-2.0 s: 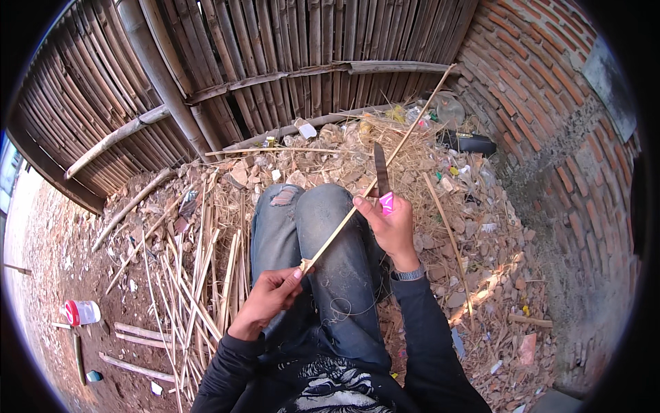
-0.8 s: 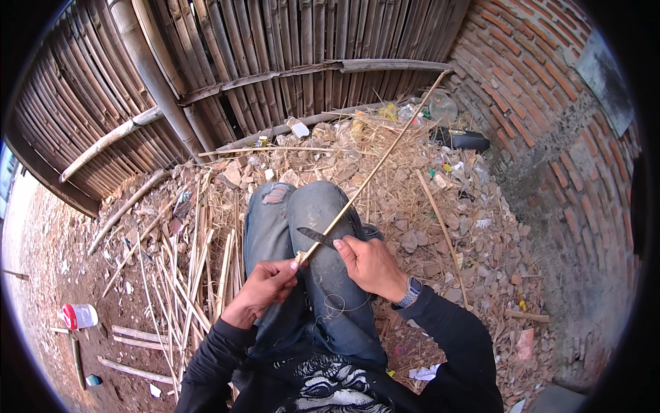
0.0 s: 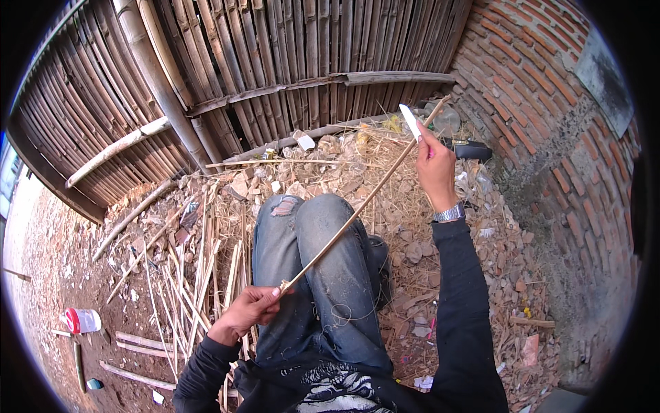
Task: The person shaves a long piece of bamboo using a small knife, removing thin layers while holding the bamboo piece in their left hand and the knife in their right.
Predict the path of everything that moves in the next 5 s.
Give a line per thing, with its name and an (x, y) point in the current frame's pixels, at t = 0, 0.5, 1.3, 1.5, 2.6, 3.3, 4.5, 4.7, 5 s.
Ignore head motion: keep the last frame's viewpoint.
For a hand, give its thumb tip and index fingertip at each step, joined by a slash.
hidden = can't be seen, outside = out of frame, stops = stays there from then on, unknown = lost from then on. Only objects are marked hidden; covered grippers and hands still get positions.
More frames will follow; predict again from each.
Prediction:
long bamboo strip: (355, 215) (354, 209) (351, 207) (355, 204) (351, 205) (349, 214) (329, 242) stops
small knife with pink handle: (419, 135) (373, 194) (340, 225) (375, 194) (318, 264) (356, 205) (367, 222) (379, 195) (368, 209)
left hand: (279, 291)/(293, 294) (296, 280)/(309, 285) (298, 269)/(314, 273) (299, 268)/(316, 274) (297, 283)/(312, 283) (289, 298)/(295, 310) (243, 323)/(250, 325) (244, 327)/(252, 323) (245, 328)/(250, 318)
right hand: (421, 140)/(417, 123) (379, 199)/(371, 182) (359, 231)/(345, 209) (373, 218)/(363, 197) (342, 273)/(323, 256) (361, 232)/(345, 216) (374, 228)/(361, 213) (384, 218)/(374, 200) (373, 229)/(359, 213)

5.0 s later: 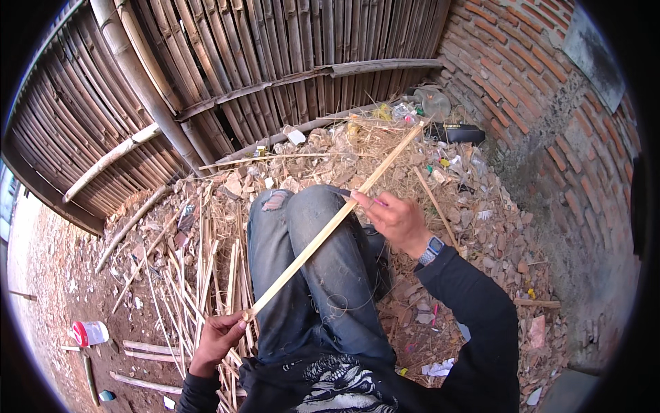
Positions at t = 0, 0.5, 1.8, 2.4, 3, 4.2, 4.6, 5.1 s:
long bamboo strip: (324, 233) (330, 235) (310, 259) (308, 252) (312, 255) (293, 235) (300, 231) (305, 228)
small knife with pink handle: (361, 197) (371, 201) (426, 170) (349, 213) (366, 211) (350, 194) (423, 115) (403, 130)
left hand: (246, 323)/(251, 313) (251, 321)/(250, 310) (227, 342)/(230, 351) (227, 337)/(224, 354) (226, 335)/(230, 330) (221, 330)/(218, 349) (223, 332)/(220, 350) (228, 330)/(228, 320)
right hand: (367, 217)/(352, 202) (382, 213)/(368, 197) (423, 179)/(421, 157) (370, 216)/(356, 200) (384, 211)/(369, 195) (371, 208)/(356, 193) (421, 122)/(420, 106) (379, 139)/(400, 115)

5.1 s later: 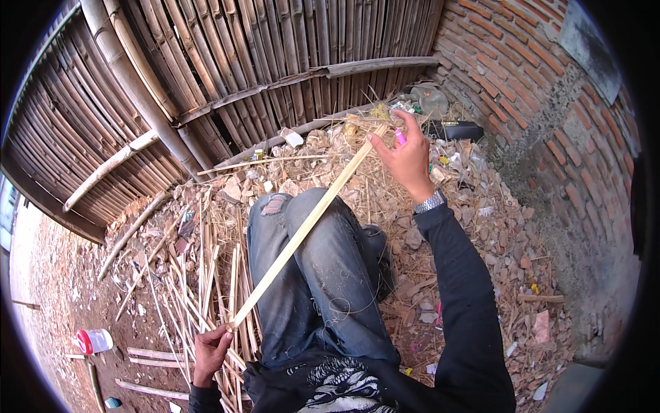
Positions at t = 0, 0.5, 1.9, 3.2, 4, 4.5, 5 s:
long bamboo strip: (302, 232) (303, 235) (306, 238) (301, 239) (319, 217) (319, 214) (318, 204)
small knife with pink handle: (397, 129) (344, 213) (388, 173) (382, 144) (317, 227) (364, 145) (356, 171)
left hand: (230, 336)/(229, 326) (227, 334)/(224, 325) (224, 333)/(219, 321) (229, 337)/(235, 346) (272, 307)/(282, 303) (274, 304)/(285, 313) (280, 289)/(300, 290)
right hand: (373, 139)/(394, 114) (351, 205)/(367, 205) (385, 179)/(398, 185) (361, 157)/(379, 169) (312, 243)/(331, 219) (367, 152)/(375, 164) (353, 182)/(362, 192)

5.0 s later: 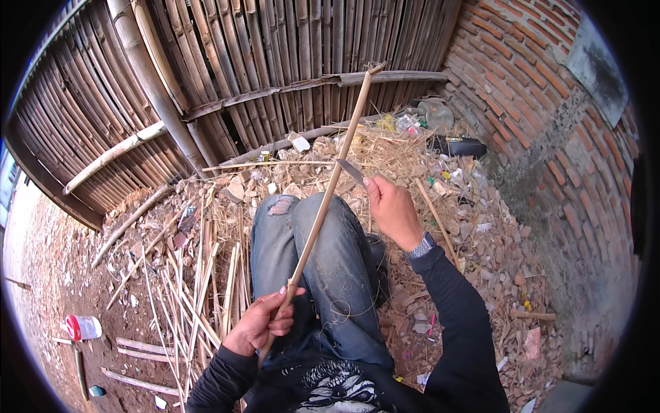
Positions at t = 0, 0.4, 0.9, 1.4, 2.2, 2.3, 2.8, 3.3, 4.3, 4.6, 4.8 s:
long bamboo strip: (323, 210) (303, 195) (149, 200) (209, 145) (289, 153) (310, 162) (333, 231) (333, 238) (327, 248) (338, 240) (341, 240)
small knife with pink handle: (362, 180) (327, 236) (344, 209) (325, 243) (345, 210) (348, 208) (332, 266) (370, 215) (392, 197) (362, 227) (337, 267)
left hand: (280, 290)/(299, 292) (263, 278)/(281, 277) (210, 218)/(222, 206) (256, 206)/(262, 197) (266, 249)/(272, 248) (266, 267)/(271, 264) (265, 327)/(269, 320) (262, 332)/(261, 334) (245, 341)/(248, 340) (268, 328)/(268, 315) (270, 330)/(272, 314)
right hand: (359, 190)/(366, 201) (327, 249)/(344, 256) (319, 236)/(338, 232) (315, 266)/(329, 261) (341, 228)/(348, 235) (352, 221)/(349, 229) (338, 276)/(352, 272) (373, 219)/(389, 229) (393, 205)/(401, 223) (363, 235)/(374, 244) (344, 271)/(363, 272)

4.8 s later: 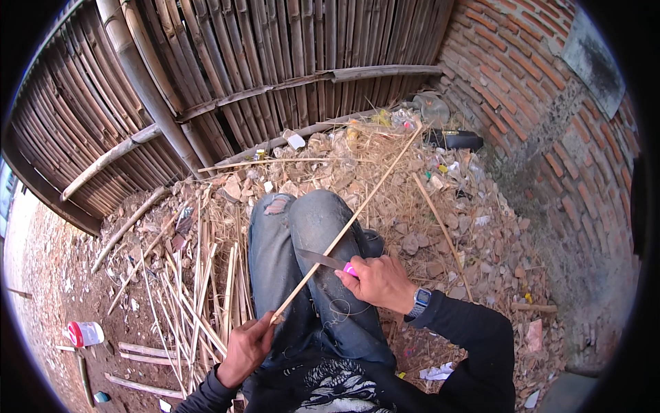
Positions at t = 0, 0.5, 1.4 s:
long bamboo strip: (339, 236) (331, 242) (325, 242)
left hand: (271, 329)/(271, 313) (262, 340)/(264, 325) (251, 343)/(252, 330)

